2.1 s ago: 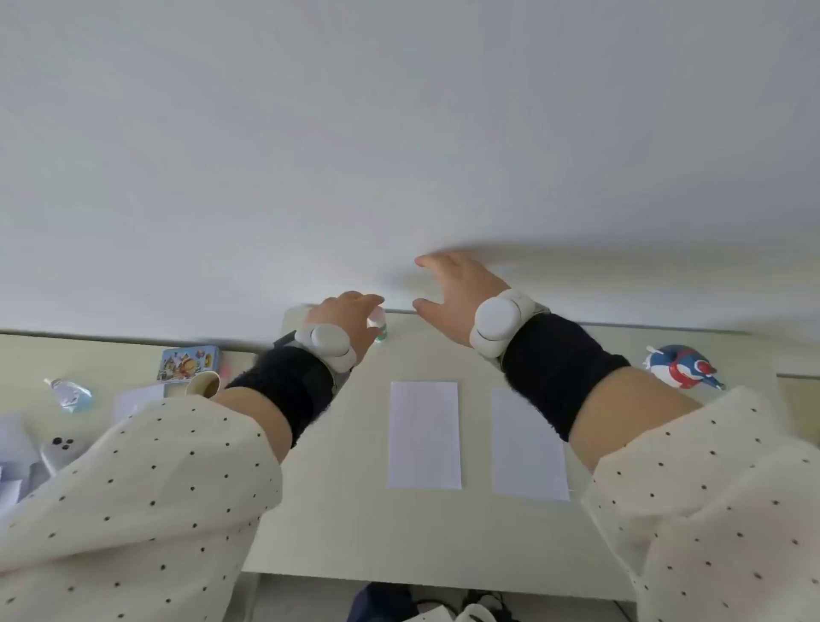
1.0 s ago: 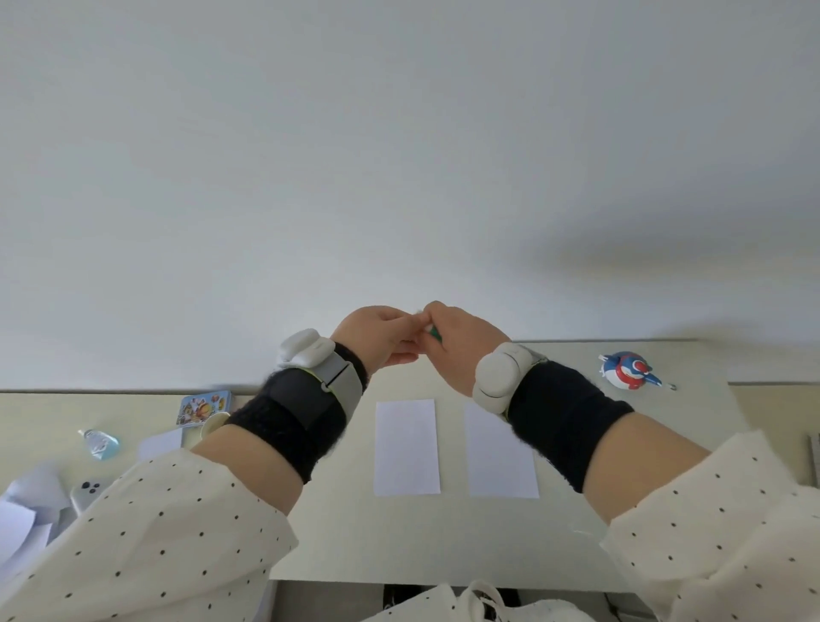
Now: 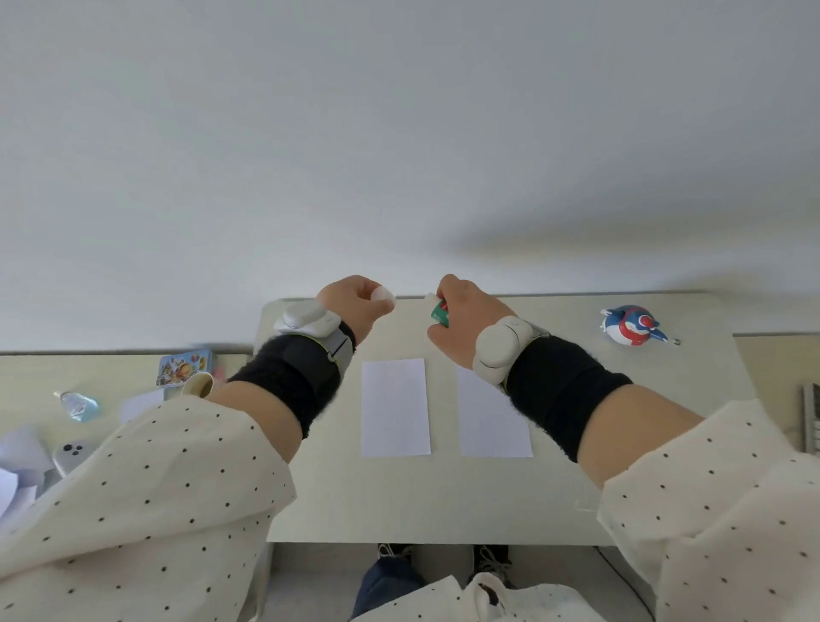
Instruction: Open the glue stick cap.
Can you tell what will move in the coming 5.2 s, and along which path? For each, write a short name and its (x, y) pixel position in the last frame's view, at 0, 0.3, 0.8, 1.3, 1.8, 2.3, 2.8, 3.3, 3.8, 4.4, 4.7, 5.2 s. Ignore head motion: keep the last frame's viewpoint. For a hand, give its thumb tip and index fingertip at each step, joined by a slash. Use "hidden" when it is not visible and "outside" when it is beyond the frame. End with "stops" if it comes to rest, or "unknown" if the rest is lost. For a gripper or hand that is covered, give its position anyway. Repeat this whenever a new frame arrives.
green and white glue stick: (439, 313) (433, 321) (431, 323) (437, 308) (452, 308) (458, 327) (442, 312) (439, 296) (442, 295) (444, 307) (444, 308) (445, 315)
white glue stick cap: (382, 296) (366, 321) (359, 325) (363, 328) (367, 331) (374, 336) hidden hidden hidden hidden hidden hidden
left hand: (388, 297)/(382, 295) (366, 321)/(364, 316) (362, 338)/(355, 317) (433, 298)/(438, 317) (446, 294)/(446, 300) (445, 312)/(456, 313) (429, 298)/(438, 298) (425, 283)/(434, 282) (428, 283)/(439, 281) (432, 292)/(441, 290) (432, 295)/(442, 292) (434, 303)/(444, 300)
right hand: (440, 324)/(446, 308) (434, 332)/(434, 315) (436, 332)/(433, 315) (425, 311)/(425, 294) (463, 330)/(473, 306) (468, 346)/(488, 331) (459, 330)/(473, 320) (454, 315)/(469, 303) (459, 312)/(469, 305) (459, 333)/(473, 319) (474, 312)/(464, 335) (469, 325)/(466, 334)

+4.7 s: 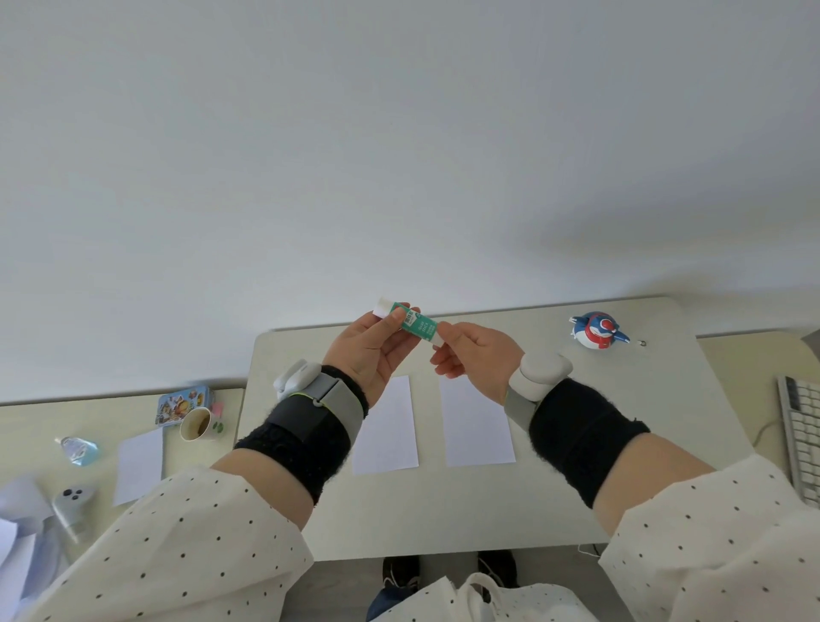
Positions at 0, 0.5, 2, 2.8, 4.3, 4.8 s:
green and white glue stick: (413, 322) (414, 328) (418, 339) (415, 346) (406, 335) (410, 335)
left hand: (400, 311)/(409, 307) (403, 318)/(412, 314) (410, 330)/(413, 321) (408, 337)/(412, 329) (397, 324)/(402, 318) (402, 323)/(407, 320)
right hand: (439, 323)/(433, 345) (436, 335)/(435, 344) (431, 363)/(446, 346) (435, 361)/(437, 365) (420, 363)/(430, 348) (423, 364)/(437, 348)

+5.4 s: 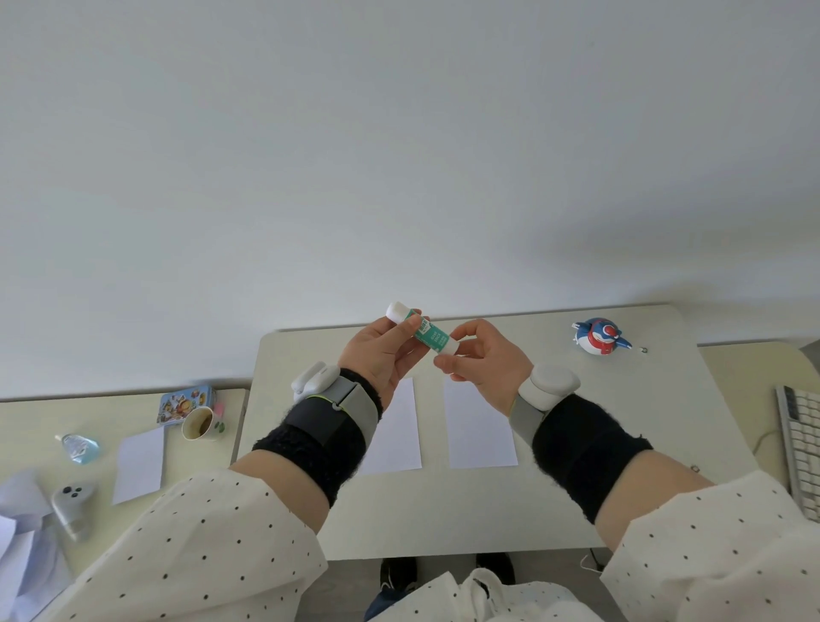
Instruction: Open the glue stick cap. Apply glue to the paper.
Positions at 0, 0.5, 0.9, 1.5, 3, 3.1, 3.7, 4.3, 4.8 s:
green and white glue stick: (424, 330) (423, 328) (423, 324) (427, 323) (473, 358) (468, 362) (450, 367) (474, 363) (448, 365)
left hand: (416, 317)/(422, 315) (417, 315)/(422, 312) (417, 314)/(421, 310) (423, 311)/(427, 310) (453, 423)/(456, 383) stops
right hand: (433, 360)/(448, 341) (445, 335)/(443, 340) (440, 342)/(443, 337) (440, 342)/(450, 337) (465, 361)/(467, 354) (459, 362)/(464, 358) (444, 369)/(447, 365) (465, 368)/(473, 365) (442, 368)/(447, 365)

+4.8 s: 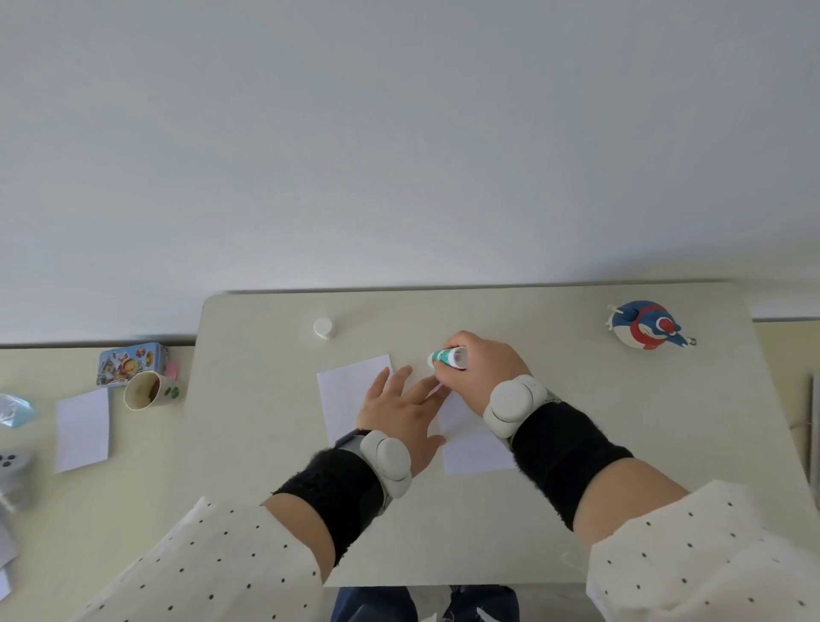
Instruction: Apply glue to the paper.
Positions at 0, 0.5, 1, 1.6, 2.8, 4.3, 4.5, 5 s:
green and white glue stick: (447, 358) (483, 354) (518, 350) (503, 348) (523, 353) (514, 357) (506, 339) (517, 375)
left hand: (446, 426)/(449, 372) (445, 426)/(449, 371) (452, 426)/(449, 371) (458, 436)/(449, 370) (467, 433)/(462, 370) (482, 427)/(483, 353) stops
right hand: (438, 363)/(445, 357) (470, 359)/(482, 353) (505, 355)/(518, 351) (493, 353)/(503, 348) (513, 356)/(524, 354) (506, 365)/(511, 357) (500, 344)/(502, 337) (507, 381)/(512, 367)

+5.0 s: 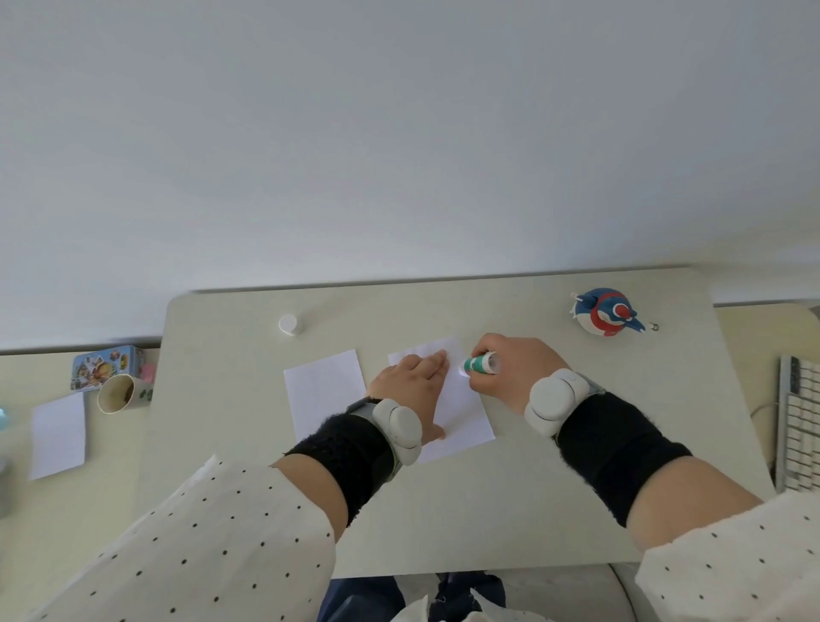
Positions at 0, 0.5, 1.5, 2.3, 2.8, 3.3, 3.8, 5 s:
green and white glue stick: (479, 365) (477, 351) (492, 404) (485, 384) (503, 428) (514, 443) (521, 395) (477, 358)
white paper sheet: (442, 398) (442, 398) (442, 398) (442, 398) (442, 398) (442, 398) (418, 416) (419, 400)
left hand: (447, 419)/(448, 345) (453, 422)/(449, 345) (454, 425)/(448, 346) (452, 426)/(445, 347) (457, 436)/(447, 350) (456, 437)/(445, 351) (441, 419)/(399, 387) (448, 428)/(450, 382)
right hand: (469, 371)/(475, 357) (469, 355)/(470, 343) (485, 414)/(487, 400) (480, 393)/(479, 377) (499, 433)/(498, 417) (505, 453)/(517, 443) (505, 401)/(519, 399) (470, 363)/(475, 354)

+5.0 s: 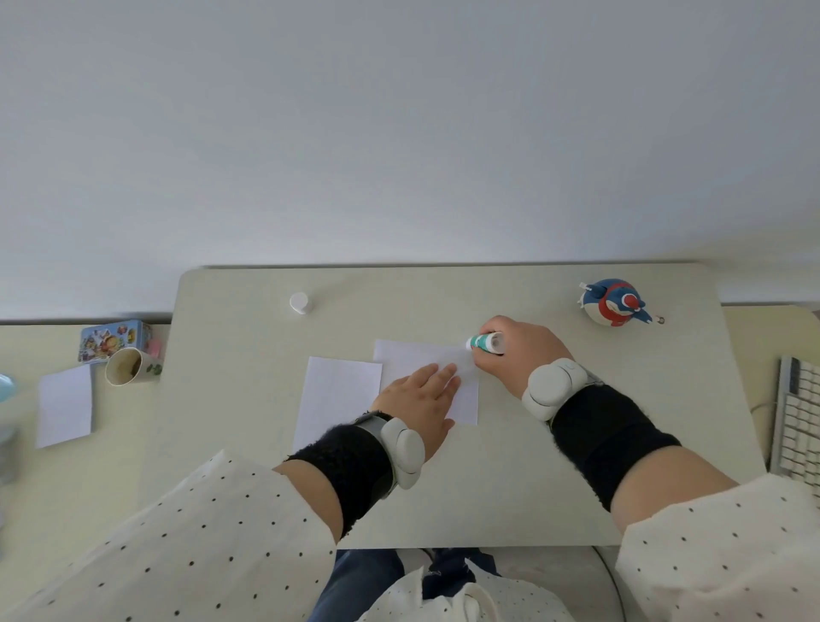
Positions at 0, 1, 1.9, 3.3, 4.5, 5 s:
green and white glue stick: (486, 342) (491, 353) (488, 402) (488, 423) (398, 373) (419, 362)
white paper sheet: (427, 382) (427, 382) (427, 382) (427, 382) (391, 366) (407, 368)
white paper sheet: (337, 410) (337, 410) (337, 410) (337, 410) (278, 444) (233, 417)
left hand: (453, 410)/(456, 365) (424, 405)/(453, 364) (421, 402)/(455, 362) (425, 409)/(451, 363) (335, 413)/(288, 364) (364, 393)/(368, 343)
right hand: (478, 346)/(484, 339) (481, 357)/(486, 349) (476, 402)/(480, 396) (478, 428)/(487, 421) (407, 398)/(382, 374) (443, 391)/(414, 375)

